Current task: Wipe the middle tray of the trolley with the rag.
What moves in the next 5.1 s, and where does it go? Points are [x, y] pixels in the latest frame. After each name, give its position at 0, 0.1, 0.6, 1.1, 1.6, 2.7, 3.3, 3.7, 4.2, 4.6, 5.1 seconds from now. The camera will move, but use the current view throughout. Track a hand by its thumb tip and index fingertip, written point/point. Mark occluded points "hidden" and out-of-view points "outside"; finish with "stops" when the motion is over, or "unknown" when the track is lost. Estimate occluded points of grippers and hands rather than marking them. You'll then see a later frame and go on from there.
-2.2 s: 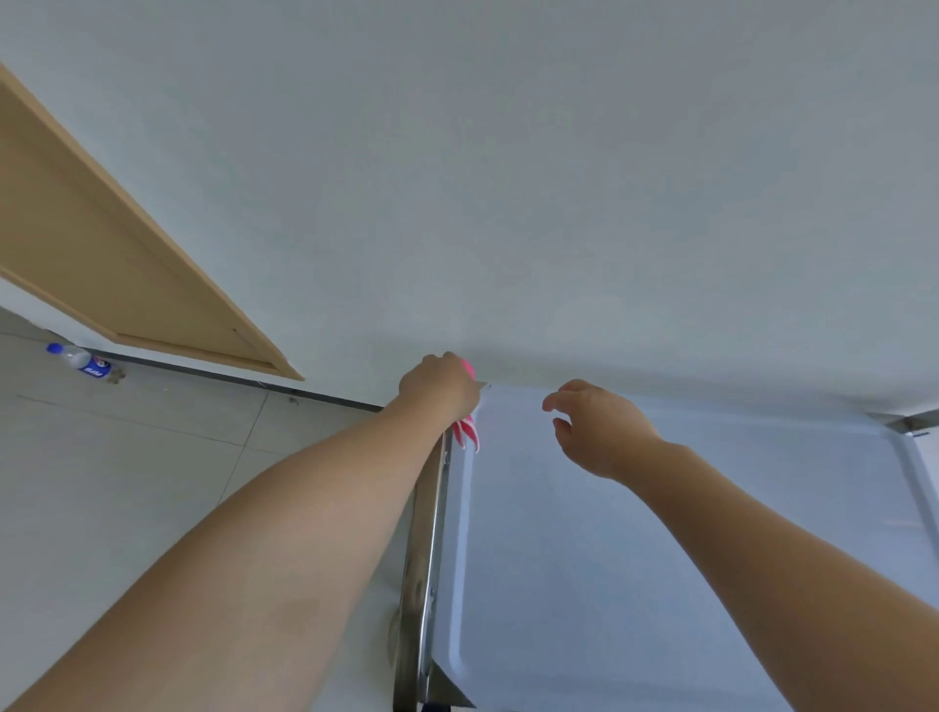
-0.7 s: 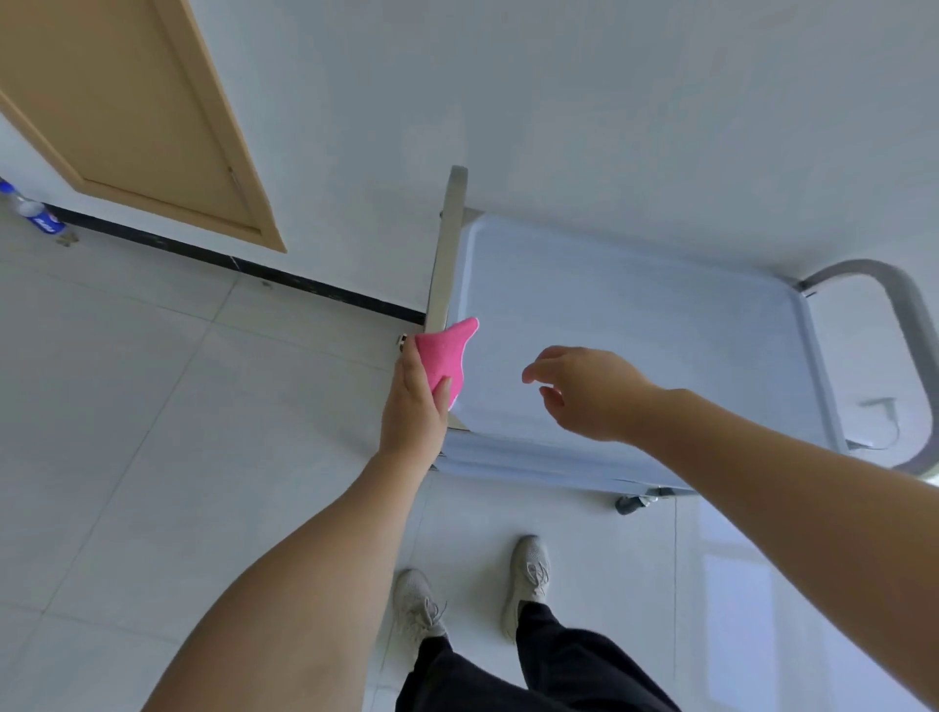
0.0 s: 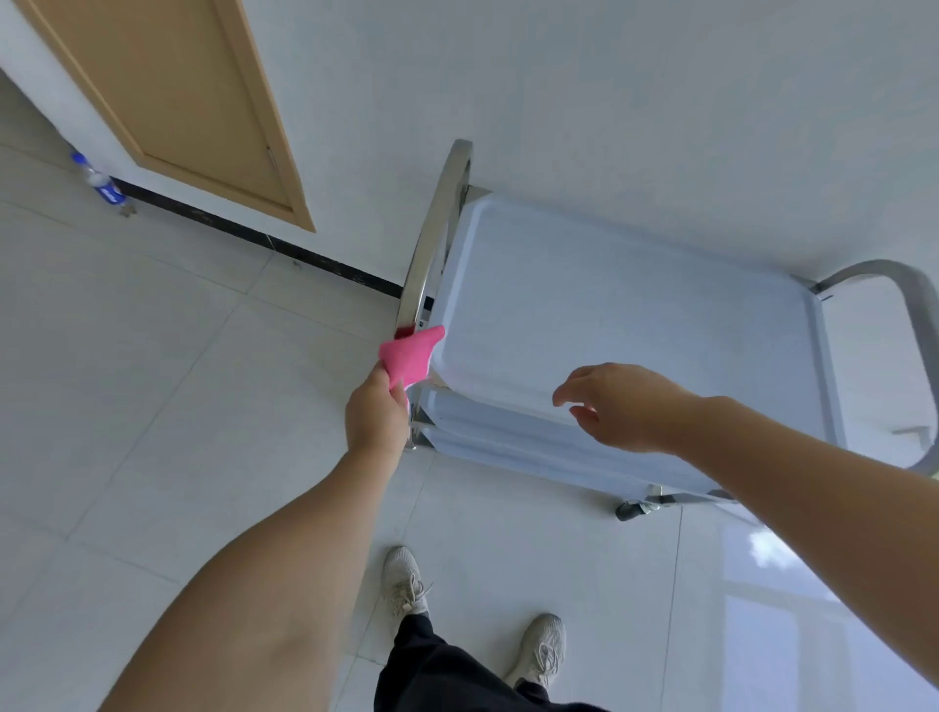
pink rag: [411, 355] [421, 374] [614, 532] [659, 606] [632, 534] [653, 461] [656, 462] [679, 436] [700, 392] [684, 402] [660, 436]
left hand: [391, 379]/[391, 373] [404, 394]/[406, 385] [594, 535]/[594, 491] [614, 608]/[613, 566] [576, 515]/[584, 508] [613, 459]/[615, 454] [604, 470]/[607, 466] [605, 467]/[613, 463] [593, 473]/[593, 463] [586, 468]/[595, 456] [586, 468]/[588, 459]
right hand: [573, 402]/[548, 398] [580, 403]/[552, 396] [660, 497]/[646, 506] [710, 594]/[695, 599] [687, 532]/[677, 535] [648, 473]/[641, 449] [652, 466]/[644, 444] [671, 436]/[667, 415] [690, 387]/[692, 369] [675, 396]/[675, 377] [655, 434]/[646, 414]

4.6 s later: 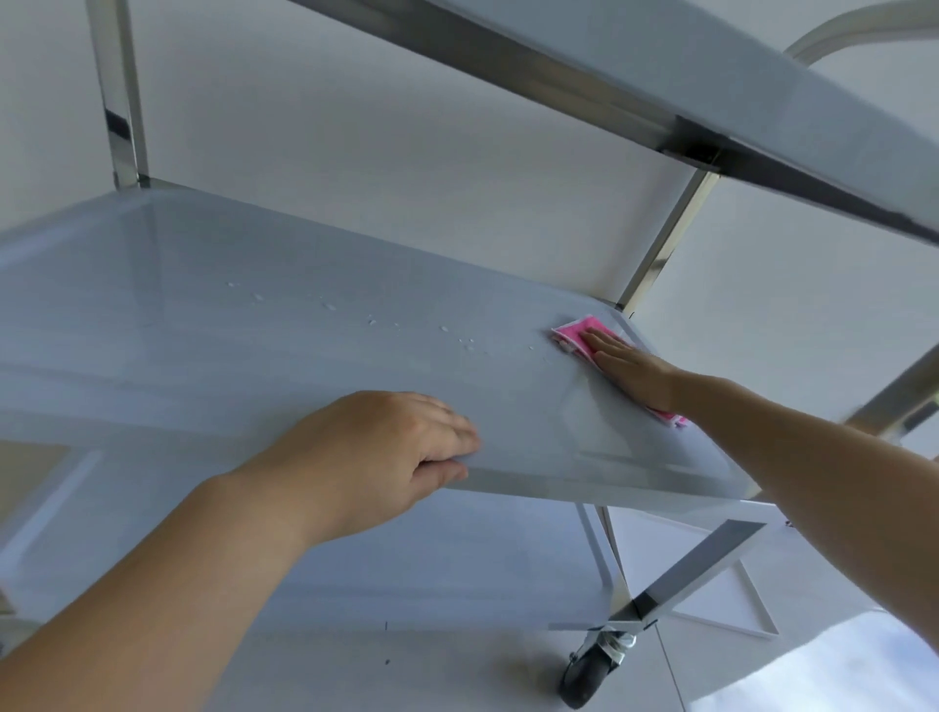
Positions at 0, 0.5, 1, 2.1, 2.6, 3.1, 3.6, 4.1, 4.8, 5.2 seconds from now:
pink rag: [613, 364] [605, 402] [609, 329] [559, 405] [546, 434] [504, 337] [513, 298] [465, 350] [399, 415] [359, 360]
left hand: [462, 462]/[483, 443] [463, 464]/[466, 457] [461, 457]/[487, 434] [469, 465]/[454, 449] [391, 458]/[380, 437] [327, 450]/[335, 433] [270, 440]/[289, 422] [273, 446]/[293, 425] [99, 434]/[140, 414] [104, 436]/[143, 417]
right hand: [596, 351]/[584, 330] [594, 398]/[564, 366] [593, 318]/[584, 308] [542, 404]/[511, 368] [525, 432]/[480, 395] [485, 326]/[463, 299] [486, 287]/[484, 275] [445, 339]/[421, 307] [384, 409]/[337, 369] [344, 353]/[313, 315]

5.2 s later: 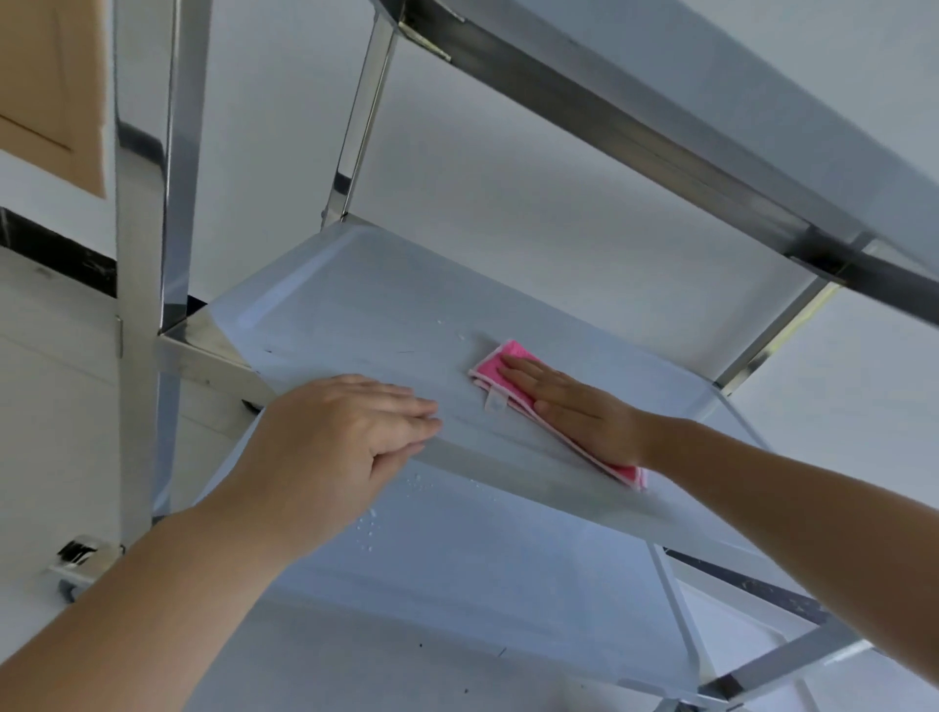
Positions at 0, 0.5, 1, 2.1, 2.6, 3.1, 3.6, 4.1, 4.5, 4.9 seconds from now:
pink rag: [550, 407] [556, 337] [523, 322] [468, 392] [451, 308] [442, 277] [399, 312] [385, 364] [401, 310] [405, 265]
left hand: [418, 443]/[437, 432] [407, 437]/[431, 425] [362, 413]/[381, 406] [313, 406]/[341, 398] [298, 396]/[324, 390] [292, 398]/[320, 379] [290, 400]/[319, 384] [295, 402]/[322, 381] [295, 397]/[318, 381] [289, 391]/[318, 382]
right hand: [539, 399]/[514, 361] [537, 322]/[524, 306] [500, 304]/[486, 290] [447, 385]/[406, 354] [433, 294]/[416, 271] [422, 254]/[410, 245] [370, 297]/[351, 270] [367, 355]/[336, 308] [377, 297]/[353, 269] [368, 241]/[354, 242]

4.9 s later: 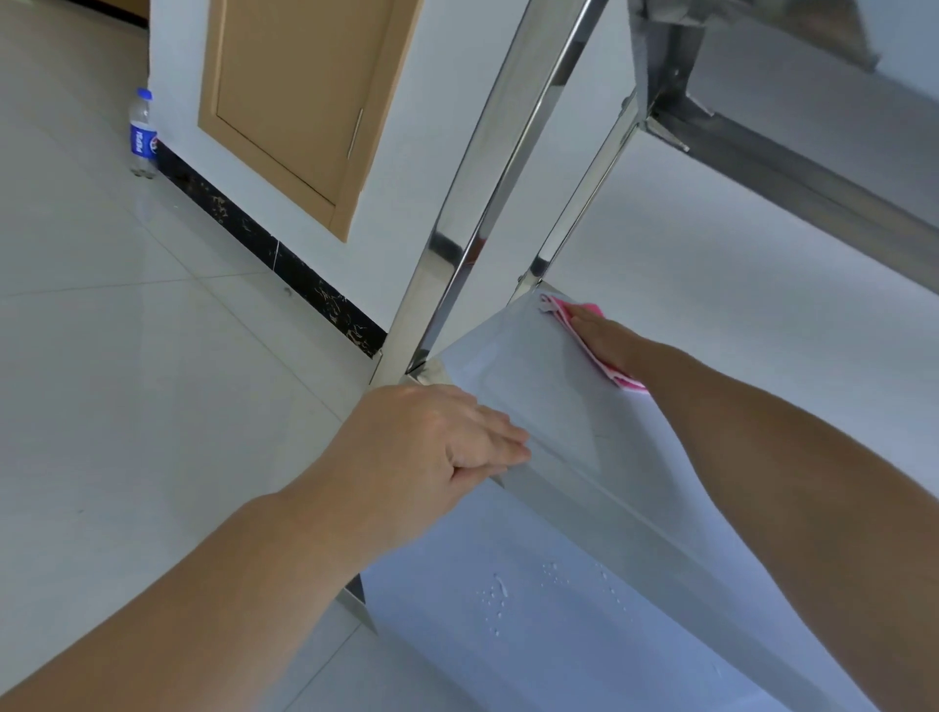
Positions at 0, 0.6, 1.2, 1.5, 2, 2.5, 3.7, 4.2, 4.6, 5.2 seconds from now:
pink rag: [594, 341] [554, 322] [525, 389] [523, 399] [489, 452] [470, 420] outside outside outside outside
left hand: [499, 457]/[529, 456] [496, 456]/[529, 459] [478, 487]/[518, 477] [405, 572]/[452, 579] [362, 607]/[409, 608] [423, 666]/[418, 667] outside outside outside outside
right hand: [563, 312]/[547, 310] [523, 293]/[495, 289] [501, 376]/[476, 332] [493, 385]/[468, 340] [487, 489]/[430, 421] [418, 482]/[366, 405] outside/[785, 697] outside outside outside

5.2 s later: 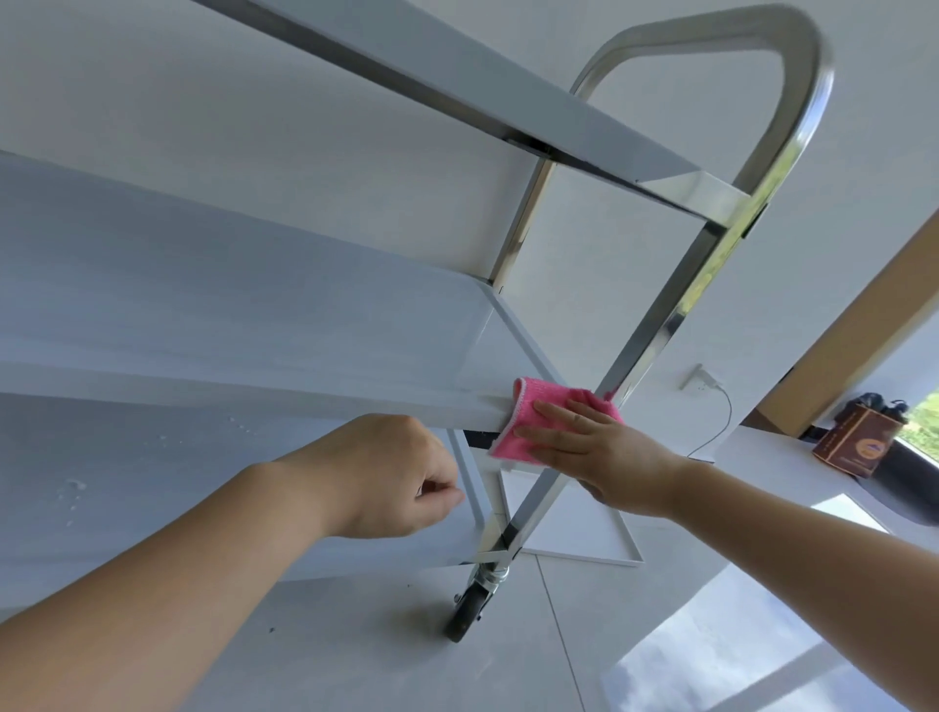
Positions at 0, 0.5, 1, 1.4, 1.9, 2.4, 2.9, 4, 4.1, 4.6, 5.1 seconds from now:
pink rag: [555, 423] [570, 441] [665, 291] [666, 293] [661, 303] [605, 394] [634, 334] hidden hidden outside outside
left hand: [458, 481]/[422, 487] [459, 487]/[425, 487] [462, 484]/[423, 481] [471, 492]/[429, 481] [463, 488]/[417, 481] [457, 490]/[417, 490] [432, 478]/[396, 475] outside outside unknown
right hand: [565, 459]/[522, 445] [586, 456]/[554, 419] [698, 318]/[662, 275] [699, 307]/[655, 280] [678, 322]/[650, 299] [606, 405]/[599, 398] [646, 336]/[630, 330] unknown

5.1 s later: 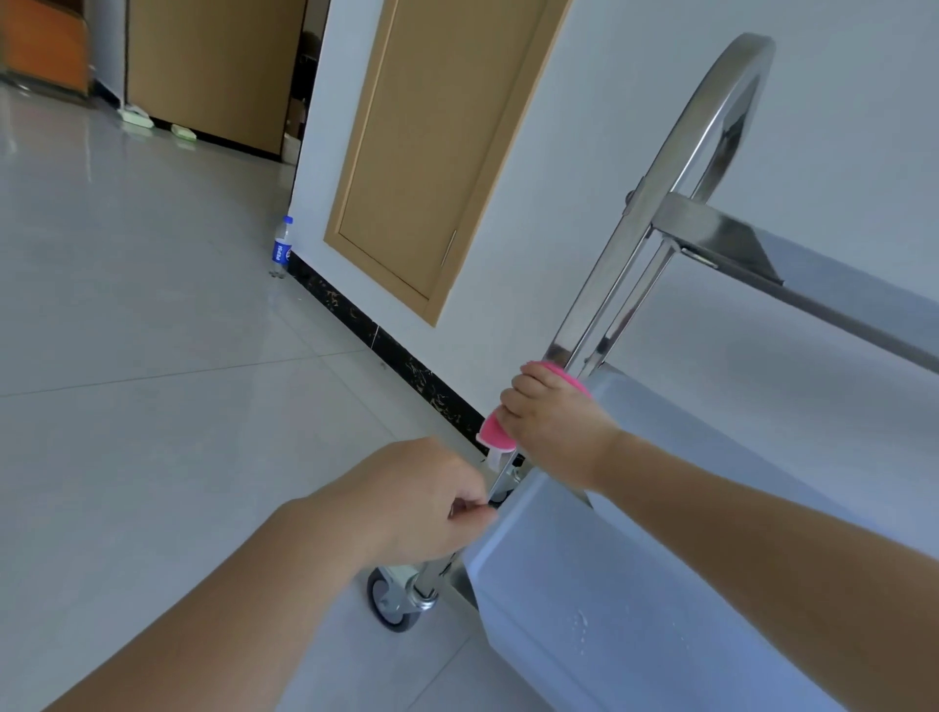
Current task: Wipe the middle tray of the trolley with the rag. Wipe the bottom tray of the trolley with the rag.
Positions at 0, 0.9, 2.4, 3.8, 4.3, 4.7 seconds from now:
pink rag: [525, 410] [598, 285] outside outside outside outside
left hand: [492, 507]/[442, 527] [548, 445]/[533, 473] outside outside outside outside
right hand: [528, 431]/[514, 422] [637, 288]/[591, 273] outside outside outside outside

